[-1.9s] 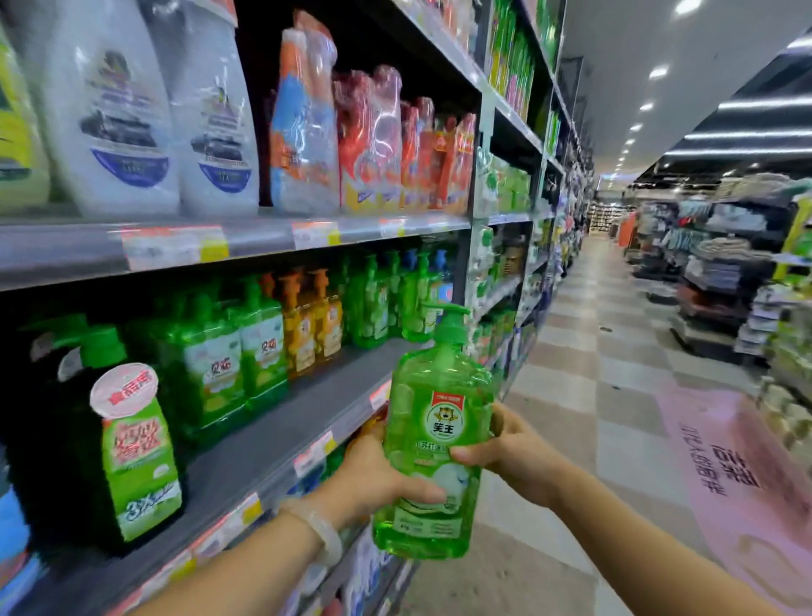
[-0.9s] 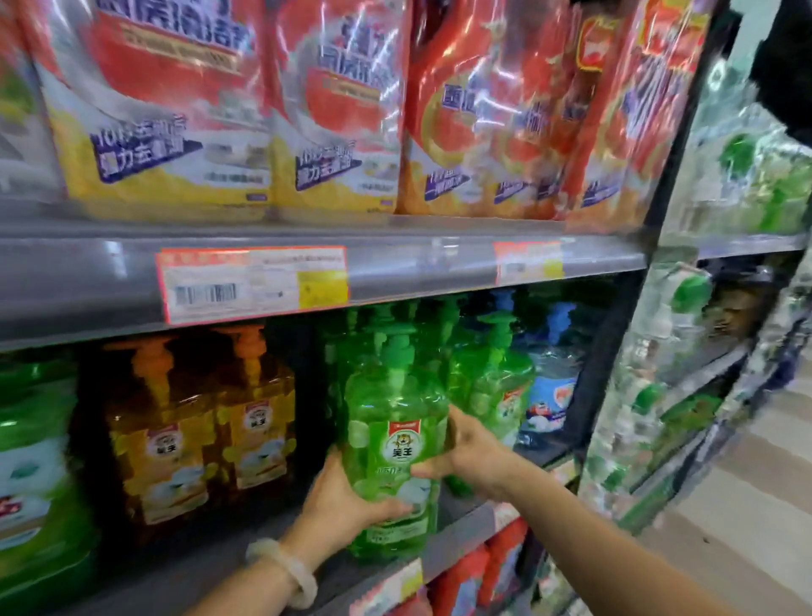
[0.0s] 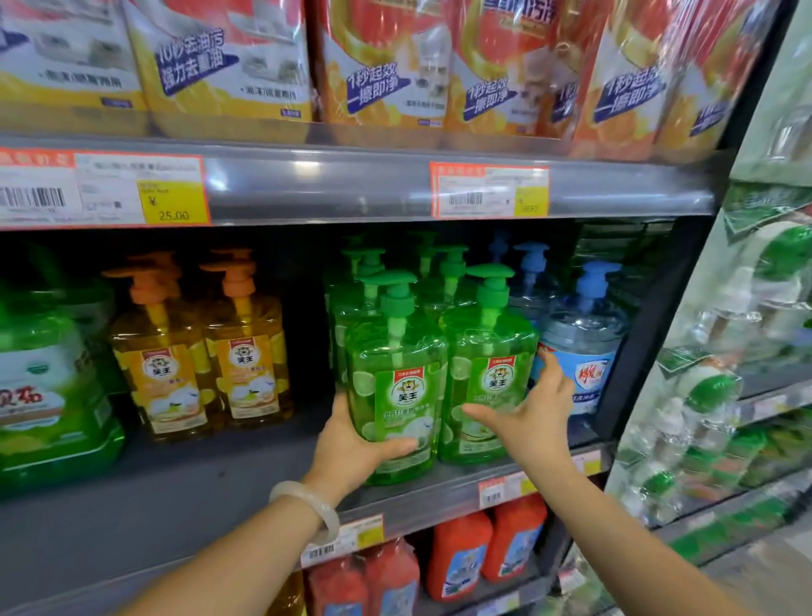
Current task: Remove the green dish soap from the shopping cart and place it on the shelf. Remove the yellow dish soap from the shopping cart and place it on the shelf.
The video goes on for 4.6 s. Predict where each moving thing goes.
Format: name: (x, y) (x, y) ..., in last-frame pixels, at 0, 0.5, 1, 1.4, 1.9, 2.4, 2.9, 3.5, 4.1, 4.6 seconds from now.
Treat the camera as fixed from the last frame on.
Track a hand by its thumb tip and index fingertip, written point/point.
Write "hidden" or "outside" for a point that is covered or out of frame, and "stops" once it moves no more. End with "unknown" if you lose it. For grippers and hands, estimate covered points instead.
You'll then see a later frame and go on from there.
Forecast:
left hand: (415, 448)/(370, 387) (417, 446)/(366, 383) (397, 459)/(344, 400) (131, 589)/(97, 489) unknown
right hand: (462, 406)/(537, 350) (443, 410)/(521, 346) (457, 418)/(533, 359) (110, 609)/(140, 486) unknown

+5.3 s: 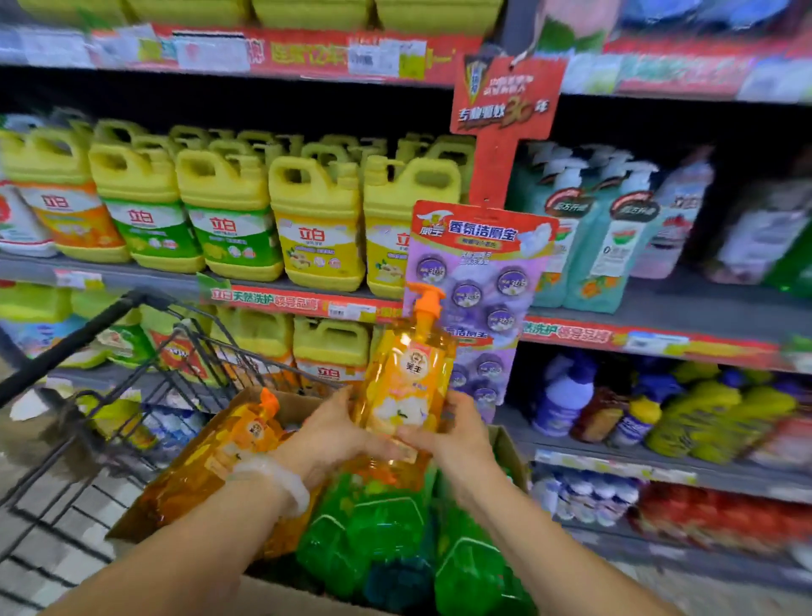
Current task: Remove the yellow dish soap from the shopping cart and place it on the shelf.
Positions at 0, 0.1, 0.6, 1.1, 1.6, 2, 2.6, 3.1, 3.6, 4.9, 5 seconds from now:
yellow-orange dish soap pump bottle: (403, 394) (454, 388) outside outside outside outside outside outside outside outside outside
left hand: (408, 458)/(384, 399) (468, 471)/(444, 400) outside outside outside outside outside outside outside outside outside
right hand: (383, 434)/(425, 395) (443, 441)/(483, 387) outside outside outside outside outside outside outside outside outside

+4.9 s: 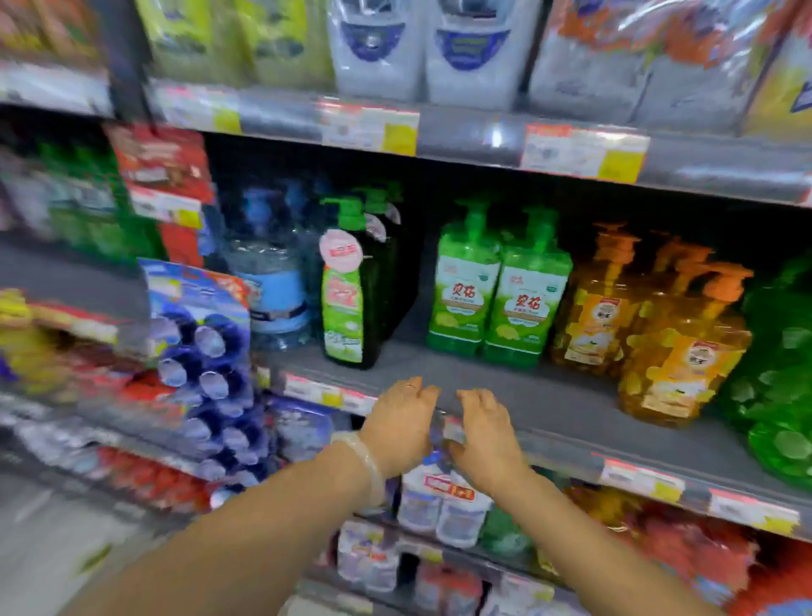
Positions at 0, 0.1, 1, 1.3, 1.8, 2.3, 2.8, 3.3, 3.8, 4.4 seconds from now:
left hand: (433, 432)/(434, 380) (325, 446)/(333, 398) outside outside outside outside outside outside outside outside
right hand: (441, 435)/(455, 388) (349, 454)/(363, 400) outside outside outside outside outside outside outside outside

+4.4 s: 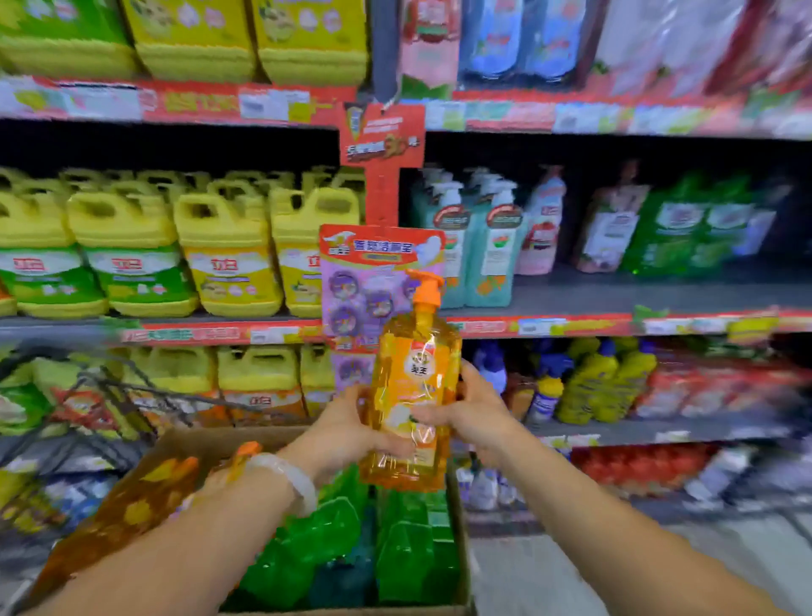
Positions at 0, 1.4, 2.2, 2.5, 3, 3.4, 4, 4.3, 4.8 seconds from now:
yellow-orange dish soap pump bottle: (412, 394) outside outside outside outside outside outside outside hidden
left hand: (411, 456)/(386, 402) outside outside outside outside outside outside outside outside
right hand: (409, 422)/(424, 373) outside outside outside outside outside outside outside outside

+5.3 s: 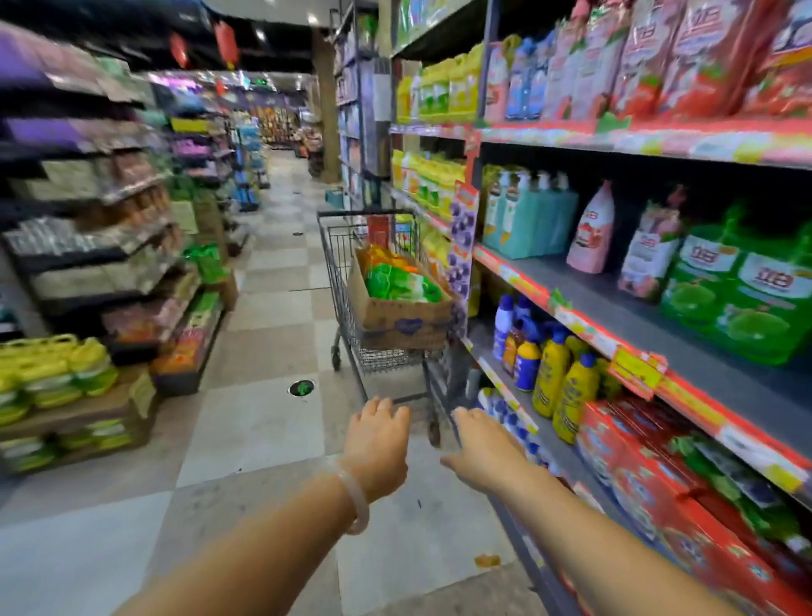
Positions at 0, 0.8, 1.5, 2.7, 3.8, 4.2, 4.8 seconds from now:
yellow-orange dish soap pump bottle: (393, 263) (393, 263) (393, 263) (386, 264) (407, 300) (492, 381) outside
left hand: (401, 453)/(401, 412) (334, 291)/(334, 278) (349, 246)/(352, 236) (383, 259)/(388, 262) (382, 297)/(407, 295) (448, 360)/(504, 382) outside
right hand: (437, 454)/(453, 423) (354, 295)/(361, 284) (365, 247)/(374, 243) (388, 256)/(396, 266) (396, 290)/(411, 285) (472, 365)/(499, 364) outside

